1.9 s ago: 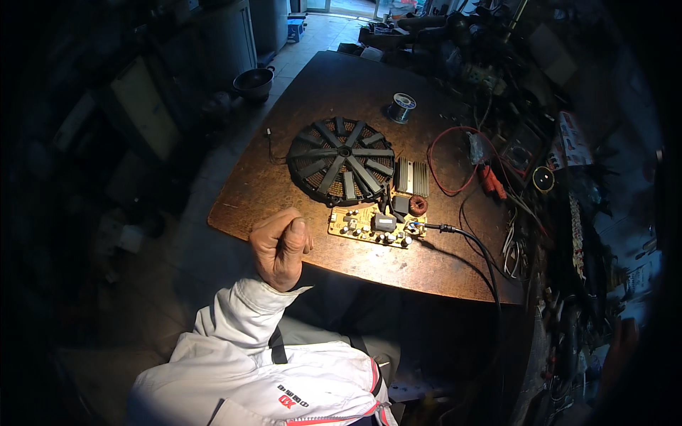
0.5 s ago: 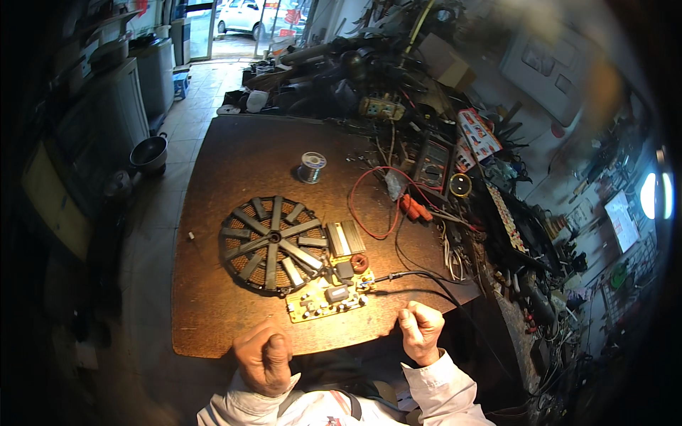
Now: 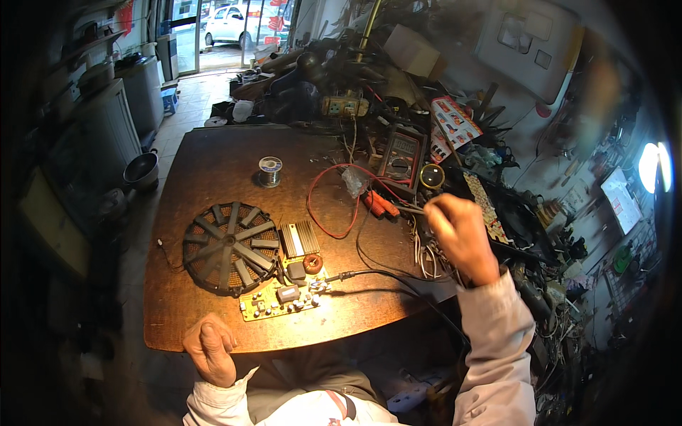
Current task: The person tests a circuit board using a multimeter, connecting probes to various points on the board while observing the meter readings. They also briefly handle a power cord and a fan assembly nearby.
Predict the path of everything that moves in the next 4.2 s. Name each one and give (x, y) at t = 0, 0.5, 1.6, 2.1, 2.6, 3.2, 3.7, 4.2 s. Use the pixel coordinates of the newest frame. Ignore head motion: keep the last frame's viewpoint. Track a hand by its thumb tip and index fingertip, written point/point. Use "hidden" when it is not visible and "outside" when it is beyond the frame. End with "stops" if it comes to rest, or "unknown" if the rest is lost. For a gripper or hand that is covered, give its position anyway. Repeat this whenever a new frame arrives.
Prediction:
red and black digital multimeter: (402, 158) (403, 157) (346, 128) (332, 138) (339, 124) stops
left hand: (204, 325)/(225, 348) (216, 326)/(231, 350) (224, 328)/(237, 351) (223, 329)/(235, 352) (225, 330)/(236, 351) (223, 328)/(235, 349) (215, 322)/(228, 344) (214, 310)/(225, 335)
right hand: (426, 209)/(430, 212) (417, 162)/(426, 164) (364, 125)/(377, 134) (351, 136)/(361, 143) (358, 131)/(368, 128) (360, 135)/(371, 131) (436, 183)/(443, 178) (409, 224)/(420, 216)

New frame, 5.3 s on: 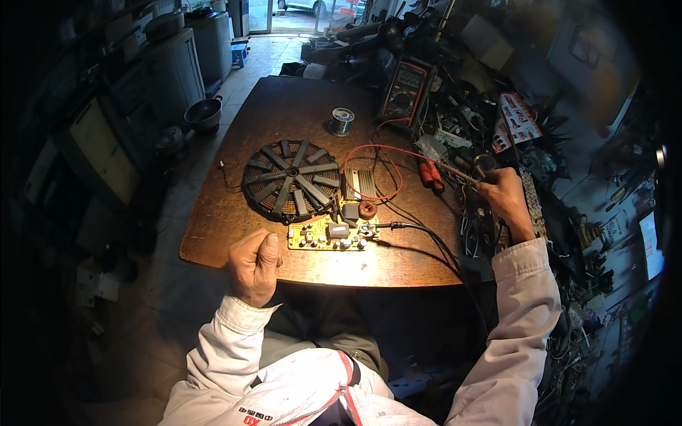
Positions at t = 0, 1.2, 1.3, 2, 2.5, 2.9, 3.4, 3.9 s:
test probe with red tip and red lead: (464, 177) (325, 140) (278, 137) (305, 220) (319, 238) (325, 252) stops
test probe with black tip and black lead: hidden (475, 167) (500, 181) (439, 258) (414, 248) (403, 249) stops
left hand: (273, 234)/(271, 261) (300, 107)/(341, 126) (255, 94)/(290, 114) (320, 227)/(326, 215) (345, 237)/(336, 227) (345, 247)/(339, 235) stops
right hand: (479, 185)/(485, 185) (469, 204)/(485, 179) (500, 196)/(517, 171) (427, 267)/(436, 254) (419, 247)/(428, 239) (408, 248)/(415, 245) (396, 249)/(404, 245) (395, 248)/(403, 243)

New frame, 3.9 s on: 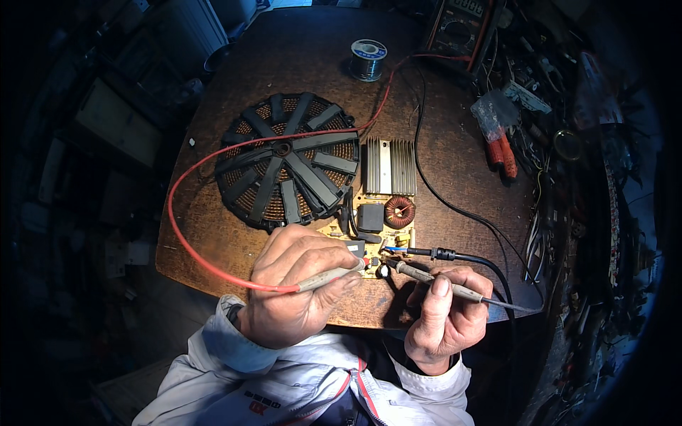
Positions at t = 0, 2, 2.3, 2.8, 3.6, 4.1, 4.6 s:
test probe with black tip and black lead: (436, 281) (422, 280) (421, 281) (422, 281) (423, 281) (429, 283) (434, 287)
right hand: (432, 281)/(445, 274) (414, 275)/(421, 272) (414, 275)/(419, 272) (415, 276)/(420, 271) (414, 275)/(419, 271) (416, 276)/(429, 270) (419, 282)/(428, 273)

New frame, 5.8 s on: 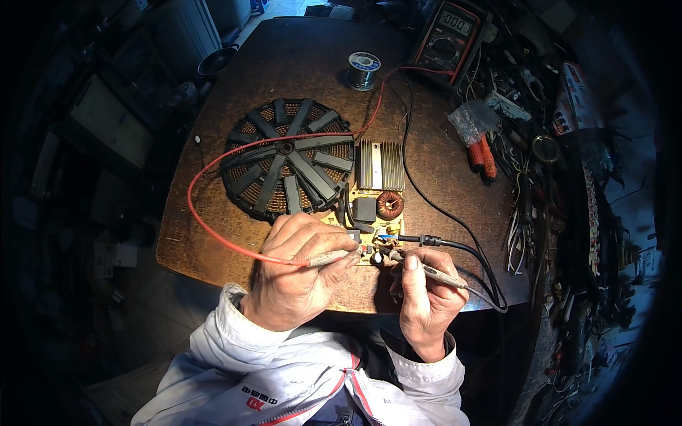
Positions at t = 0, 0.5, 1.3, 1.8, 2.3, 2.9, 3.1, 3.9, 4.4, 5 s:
test probe with black tip and black lead: (427, 271) (431, 261) (431, 261) (429, 263) (430, 260) (431, 258) (430, 259) (421, 258) stops
right hand: (405, 260)/(406, 253) (411, 251)/(407, 252) (410, 251)/(407, 251) (407, 250)/(405, 252) (411, 248)/(408, 251) (409, 247)/(408, 249) (408, 248)/(406, 250) (399, 249)/(398, 249) stops

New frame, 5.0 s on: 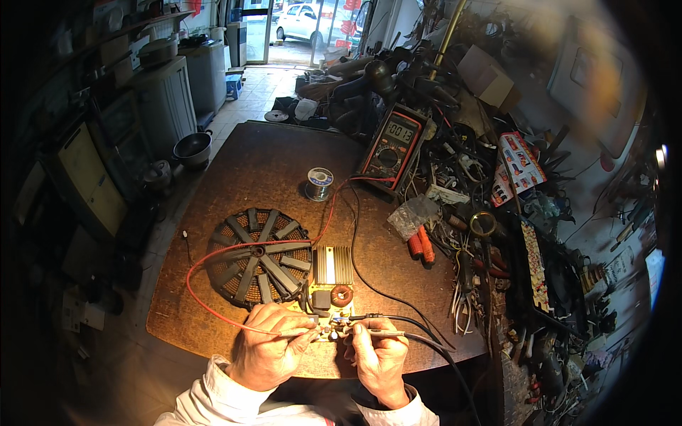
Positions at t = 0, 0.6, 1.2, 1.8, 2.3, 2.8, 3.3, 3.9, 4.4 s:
test probe with red tip and red lead: (300, 331) (299, 331) (281, 326) (268, 372) (281, 362) (294, 363) (303, 378) (375, 368) (397, 331)
test probe with black tip and black lead: (374, 332) (378, 333) (386, 332) (351, 369) (319, 381) (295, 384) (294, 388) (98, 200) (241, 316)
left hand: (318, 333)/(307, 326) (316, 331)/(309, 324) (302, 326)/(295, 319) (278, 384)/(289, 378) (294, 378)/(302, 372) (299, 376)/(308, 362) (306, 391)/(323, 361) (65, 172)/(87, 172) (240, 313)/(240, 297)
right hand: (354, 328)/(354, 329) (358, 325)/(358, 327) (379, 325)/(374, 326) (326, 378)/(333, 362) (302, 396)/(298, 376) (288, 392)/(306, 382) (300, 394)/(304, 381) (364, 374)/(371, 370) (392, 324)/(392, 322)

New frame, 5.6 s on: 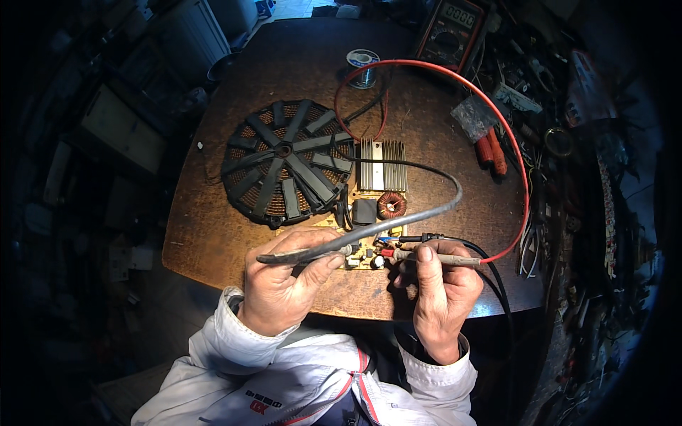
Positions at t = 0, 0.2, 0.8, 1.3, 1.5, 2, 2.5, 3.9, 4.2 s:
test probe with black tip and black lead: (312, 256) (314, 256) (317, 252) (297, 239) (269, 198) (313, 223) (322, 230) (345, 238) (346, 238)
left hand: (336, 257)/(334, 241) (339, 257)/(337, 242) (344, 254)/(338, 239) (326, 244)/(323, 226) (308, 221)/(302, 198) (337, 241)/(330, 223) (343, 250)/(338, 234) (355, 253)/(355, 235) (354, 252)/(355, 236)

